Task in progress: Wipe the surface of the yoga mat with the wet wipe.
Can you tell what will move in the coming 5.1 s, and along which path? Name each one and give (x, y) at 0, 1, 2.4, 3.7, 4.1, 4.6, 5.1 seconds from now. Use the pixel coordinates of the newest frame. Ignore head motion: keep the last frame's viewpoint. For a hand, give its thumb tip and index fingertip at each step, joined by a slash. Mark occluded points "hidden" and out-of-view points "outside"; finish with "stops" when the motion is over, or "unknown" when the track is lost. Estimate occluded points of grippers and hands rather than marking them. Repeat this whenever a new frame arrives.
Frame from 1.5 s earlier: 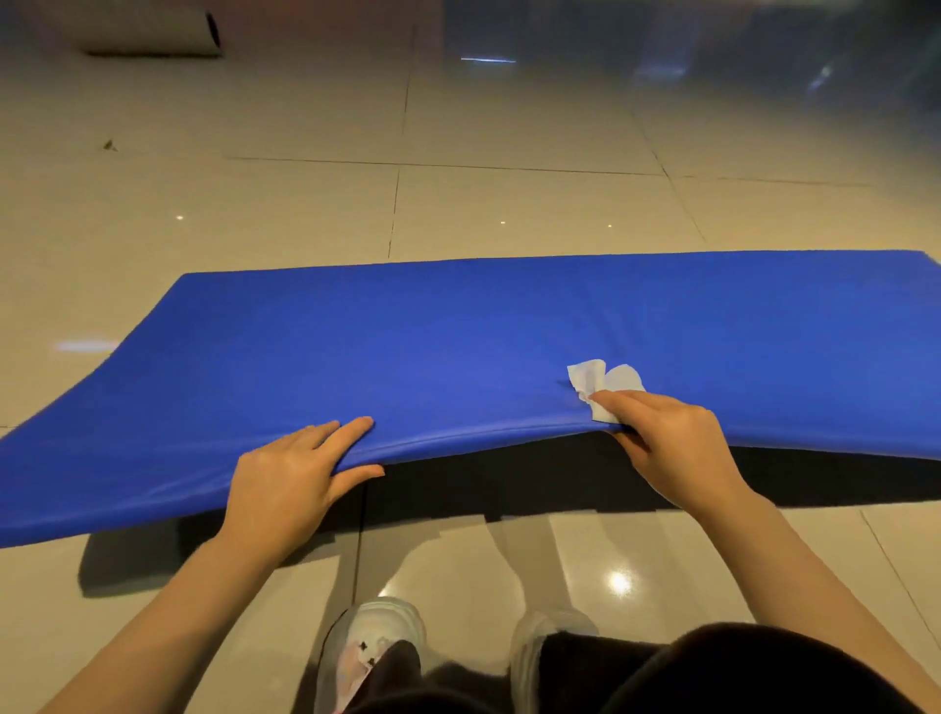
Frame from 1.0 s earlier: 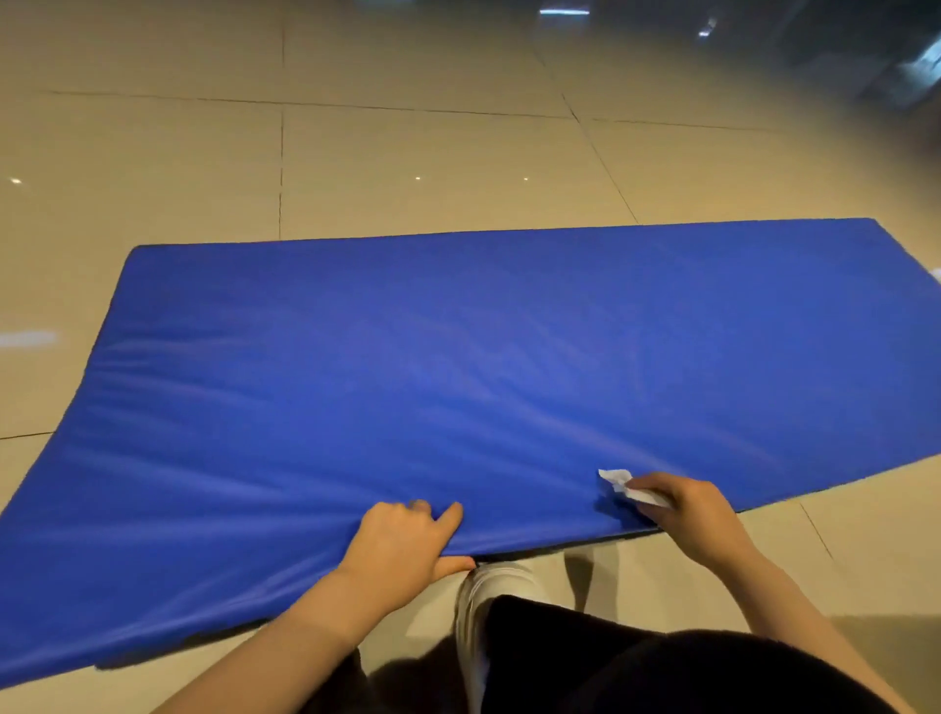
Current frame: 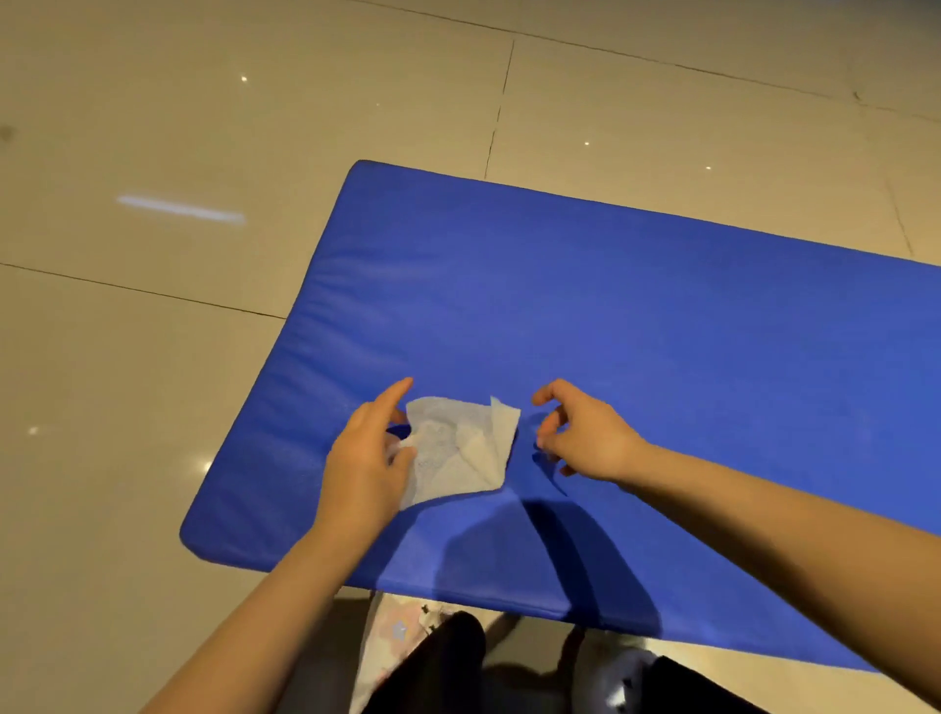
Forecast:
white wet wipe: (457, 448) (428, 483) (424, 433) (452, 449) (416, 407) (326, 450) (343, 442)
left hand: (407, 447)/(410, 382) (279, 459)/(263, 436) (268, 401)/(236, 368) (265, 483)/(244, 460) (252, 487)/(242, 463) (234, 469)/(225, 445) (372, 454)/(363, 419)
right hand: (543, 432)/(531, 409) (400, 487)/(399, 459) (385, 439)/(405, 402) (421, 468)/(442, 424) (381, 424)/(402, 382) (282, 490)/(281, 441) (482, 432)/(493, 402)

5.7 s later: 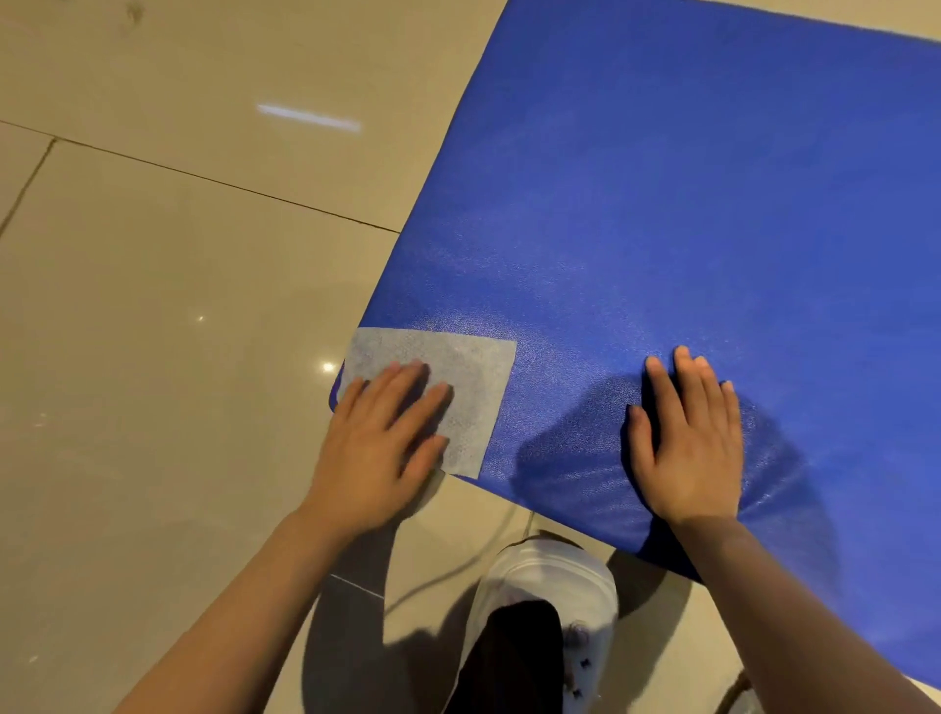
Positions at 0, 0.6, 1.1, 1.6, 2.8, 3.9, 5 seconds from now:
white wet wipe: (428, 399) (478, 424) (500, 421) (413, 328) (660, 265) (556, 272) (512, 288)
left hand: (433, 431)/(431, 384) (521, 457)/(530, 405) (549, 463)/(565, 418) (475, 329)/(439, 279) (635, 260)/(650, 228) (666, 329)/(660, 300) (496, 323)/(486, 297)
right hand: (645, 401)/(659, 361) (645, 402)/(661, 362) (644, 403)/(661, 361) (644, 404)/(660, 362) (773, 273)/(808, 239) stops

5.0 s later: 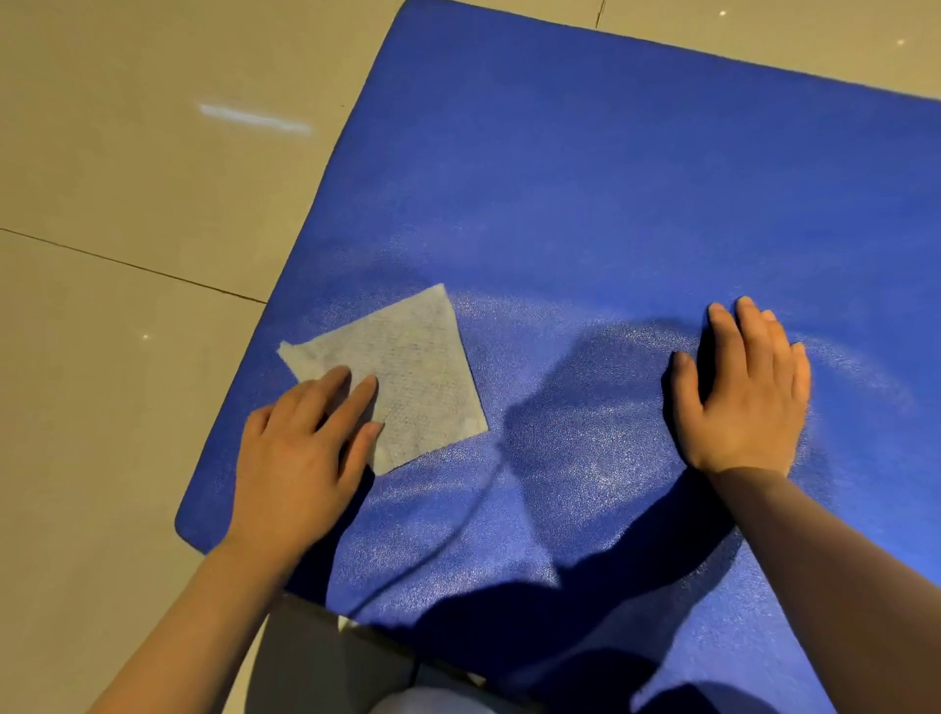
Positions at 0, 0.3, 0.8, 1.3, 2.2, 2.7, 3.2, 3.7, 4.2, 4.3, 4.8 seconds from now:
white wet wipe: (394, 375) (405, 380) (489, 287) (482, 290) (462, 380) (390, 268) (320, 250) (484, 301) (503, 186) (593, 212) (487, 104)
left hand: (371, 424)/(366, 386) (443, 422)/(454, 377) (492, 328)/(478, 283) (468, 352)/(458, 353) (516, 377)/(497, 325) (434, 238)/(393, 196) (348, 217)/(304, 186) (541, 323)/(541, 267) (548, 157)/(532, 120) (629, 208)/(634, 183) (521, 76)/(504, 29)
right hand: (688, 355)/(721, 311) (688, 357)/(721, 312) (690, 354)/(721, 312) (690, 355)/(721, 311) (693, 357)/(724, 312) (691, 357)/(723, 315) (690, 356)/(722, 314) (692, 355)/(722, 315) (706, 210)/(759, 183) (711, 220)/(763, 195) (708, 216)/(762, 191)

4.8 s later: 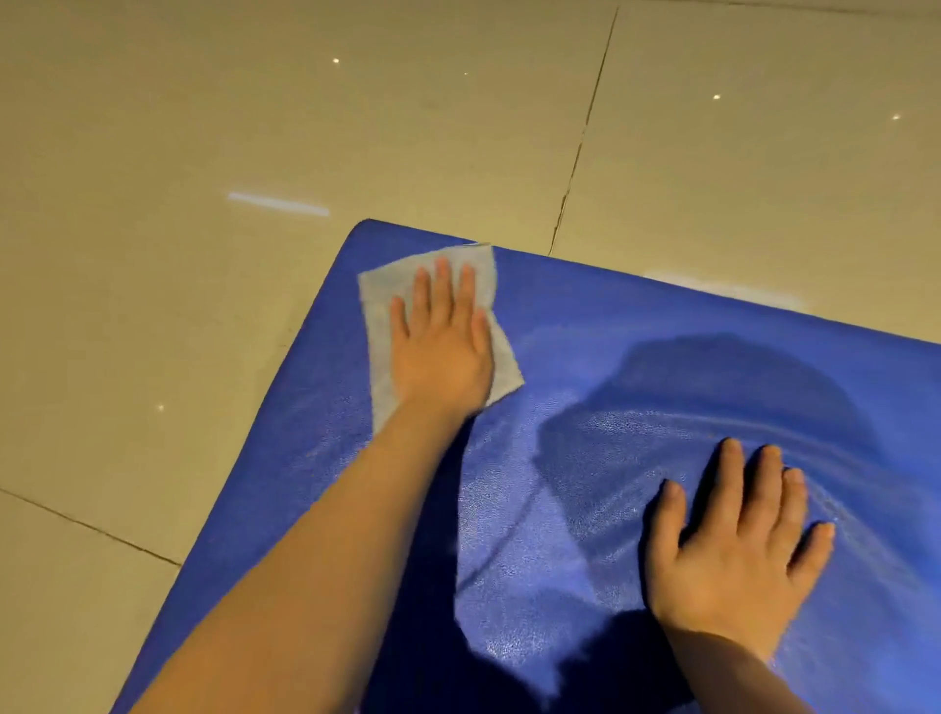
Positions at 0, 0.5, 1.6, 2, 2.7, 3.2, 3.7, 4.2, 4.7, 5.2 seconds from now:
white wet wipe: (437, 333) (374, 284) (475, 324) (559, 327) (584, 342) (366, 374) (305, 475) (468, 538) (245, 589) outside
left hand: (471, 308)/(453, 259) (388, 251)/(364, 216) (525, 327)/(526, 275) (600, 297)/(588, 246) (646, 335)/(643, 279) (408, 351)/(375, 309) (352, 465)/(337, 401) (535, 555)/(513, 462) (280, 569)/(251, 511) outside/(413, 661)
right hand: (682, 491)/(746, 452) (683, 489)/(745, 449) (683, 492)/(744, 454) (683, 489)/(742, 452) (687, 488)/(744, 450) (685, 489)/(742, 449) (677, 490)/(735, 442) outside/(754, 712) outside outside

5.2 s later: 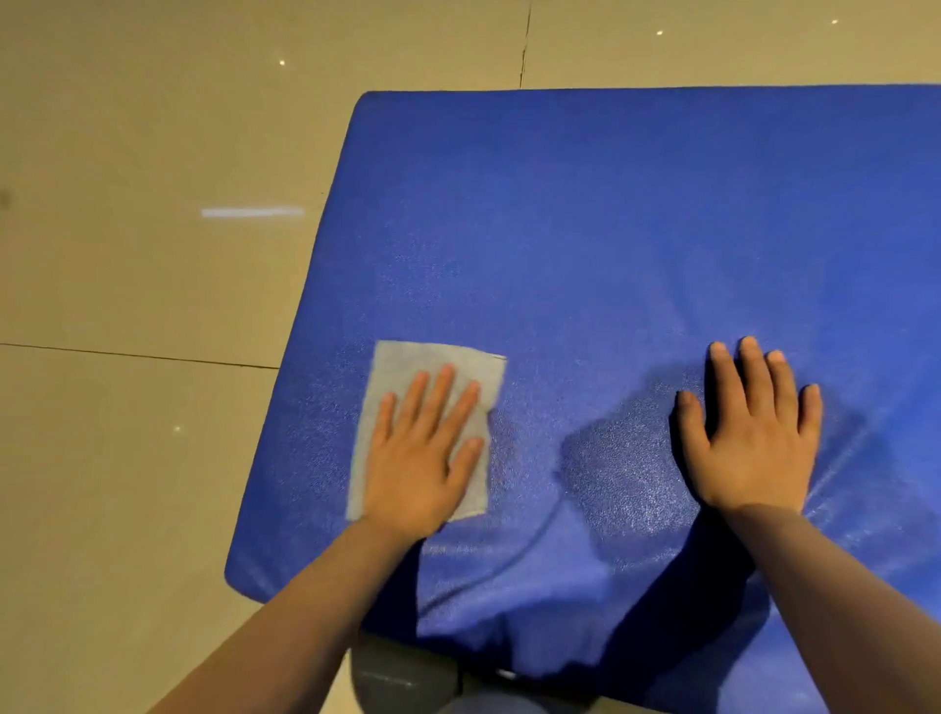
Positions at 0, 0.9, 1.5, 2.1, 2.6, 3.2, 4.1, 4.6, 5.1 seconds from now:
white wet wipe: (426, 430) (263, 535) (553, 552) (549, 535) (799, 623) (883, 678) (647, 408) (911, 458) (551, 533)
left hand: (473, 434)/(468, 388) (303, 536)/(275, 493) (599, 608)/(620, 551) (424, 506)/(410, 452) stops
right hand: (693, 396)/(723, 352) (696, 513)/(728, 462) (689, 510)/(723, 460) (490, 541)/(518, 485) (715, 593)/(771, 563) (831, 620)/(899, 646) (591, 386)/(645, 359) (828, 406)/(906, 392) (494, 571)/(503, 504)

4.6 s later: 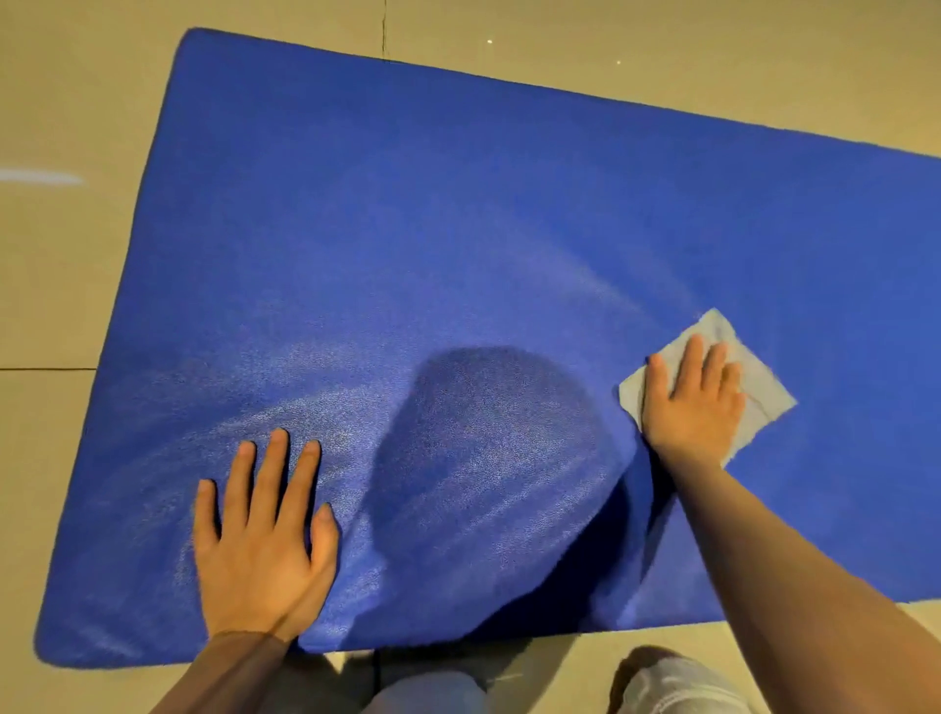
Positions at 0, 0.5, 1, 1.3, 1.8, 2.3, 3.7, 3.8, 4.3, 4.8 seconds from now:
white wet wipe: (707, 390) (456, 501) (482, 529) (609, 492) (386, 336) (682, 342) (517, 461) (519, 456) (618, 402) (430, 486)
right hand: (657, 357)/(701, 342) (404, 550)/(406, 483) (425, 560)/(433, 495) (561, 492)/(577, 445) (335, 349)/(343, 311) (654, 316)/(693, 308) (498, 485)/(468, 442) (519, 458)/(518, 403) (577, 400)/(595, 355) (390, 506)/(388, 450)

